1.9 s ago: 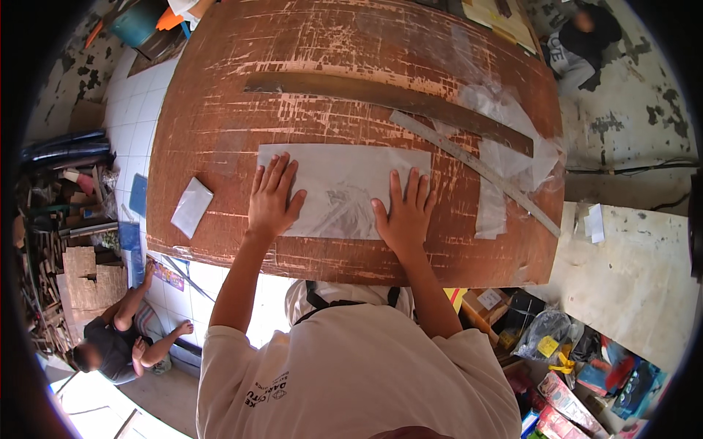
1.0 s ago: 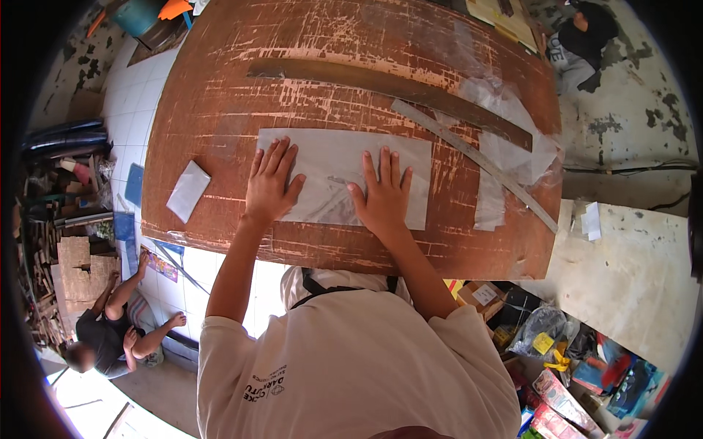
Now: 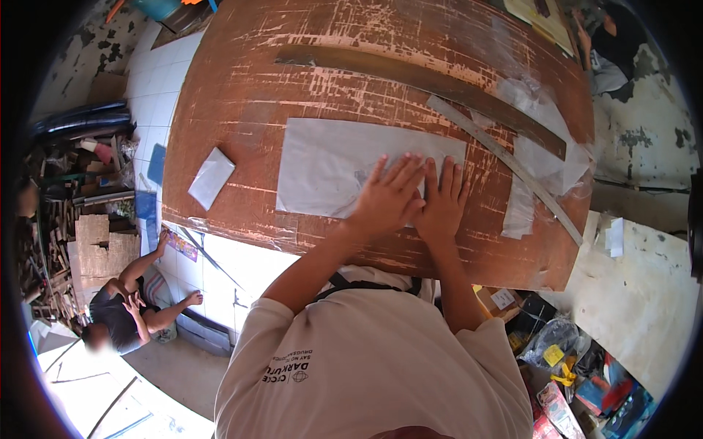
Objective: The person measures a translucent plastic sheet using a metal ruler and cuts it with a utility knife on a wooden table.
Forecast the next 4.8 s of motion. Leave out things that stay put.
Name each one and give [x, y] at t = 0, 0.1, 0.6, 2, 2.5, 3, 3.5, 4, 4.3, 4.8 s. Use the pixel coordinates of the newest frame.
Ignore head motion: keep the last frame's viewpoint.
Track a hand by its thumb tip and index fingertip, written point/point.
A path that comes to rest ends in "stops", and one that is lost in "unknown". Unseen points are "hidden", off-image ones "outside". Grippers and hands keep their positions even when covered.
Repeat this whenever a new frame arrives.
left hand: [417, 199]/[417, 164] [420, 200]/[420, 165] [357, 178]/[346, 144] [270, 236]/[284, 216] [273, 237]/[287, 216] [273, 233]/[286, 214] [271, 231]/[288, 214] [270, 232]/[284, 215] [268, 232]/[282, 214] [242, 186]/[248, 175]

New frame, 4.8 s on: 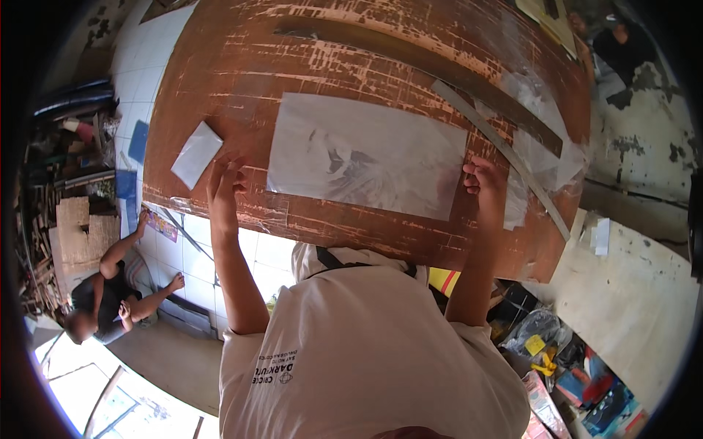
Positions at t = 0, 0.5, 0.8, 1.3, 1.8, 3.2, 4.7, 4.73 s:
left hand: [230, 163]/[237, 152] [242, 139]/[251, 133] [246, 136]/[254, 135] [249, 137]/[256, 134] [249, 137]/[255, 132] [145, 180]/[146, 191] [151, 178]/[147, 173] [151, 179]/[147, 173]
right hand: [476, 168]/[469, 158] [477, 171]/[471, 160] [476, 168]/[470, 160] [475, 171]/[469, 161] [472, 169]/[467, 161] [491, 230]/[497, 223] [498, 218]/[502, 218] [497, 217]/[502, 217]

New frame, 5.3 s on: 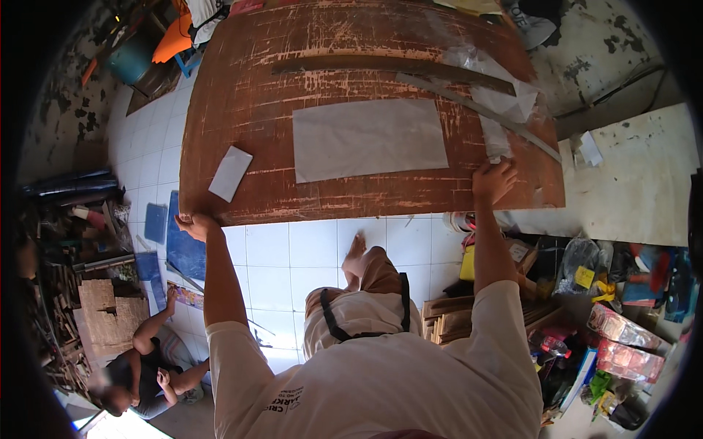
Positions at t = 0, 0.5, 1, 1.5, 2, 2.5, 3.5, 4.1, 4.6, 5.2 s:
silver metal ruler: [485, 112] [485, 112] [485, 112] [485, 112] [485, 112] [485, 112] [479, 114] [479, 114] [479, 113] [450, 114]
left hand: [181, 215]/[176, 215] [185, 216]/[175, 217] [187, 219]/[171, 224] [183, 222]/[172, 230] [184, 225]/[170, 232] [169, 206]/[154, 217] [327, 279]/[370, 260] [350, 186]/[362, 189] [356, 181]/[362, 183] [386, 146]/[381, 131]
right hand: [490, 160]/[503, 158] [487, 163]/[502, 160] [487, 167]/[500, 166] [485, 167]/[495, 165] [487, 169]/[498, 165] [483, 169]/[488, 168] [465, 113]/[465, 101] [464, 115]/[462, 103] [469, 113]/[461, 105] [467, 116]/[446, 105]

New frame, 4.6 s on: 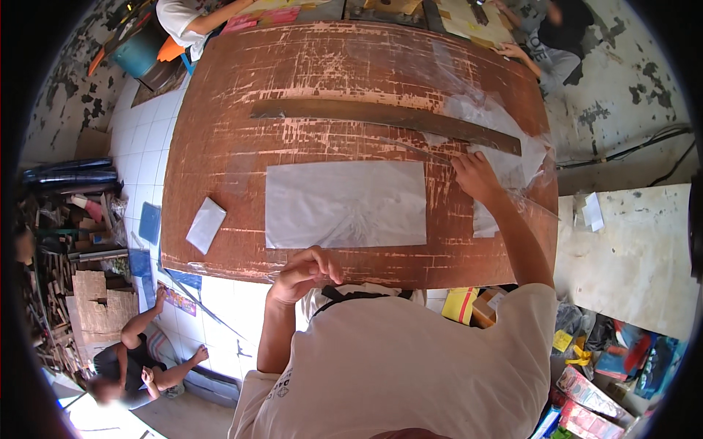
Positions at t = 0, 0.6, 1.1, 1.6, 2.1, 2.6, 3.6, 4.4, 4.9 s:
silver metal ruler: [475, 172] [431, 195] [384, 223] [414, 247] [401, 256] [419, 234] [410, 233] stops
left hand: [315, 270]/[321, 273] [350, 236]/[350, 210] [270, 216]/[285, 210] [306, 231]/[322, 222] [340, 219]/[354, 218] [289, 226]/[296, 222] [298, 228]/[298, 223] [300, 229]/[305, 222] [296, 231]/[295, 221]
right hand: [463, 172]/[456, 162] [450, 199]/[428, 186] [437, 237]/[437, 216] [424, 269]/[413, 240] [407, 274]/[401, 247] [467, 249]/[465, 228] [461, 243]/[459, 225] [463, 240]/[461, 225] [463, 237]/[459, 222]

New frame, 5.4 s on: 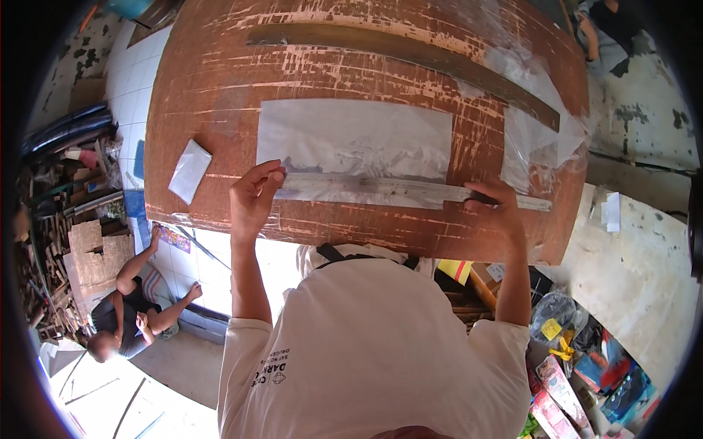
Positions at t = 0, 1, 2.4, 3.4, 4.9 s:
left hand: [275, 173]/[274, 162] [253, 172]/[249, 169] [262, 181]/[259, 175] stops

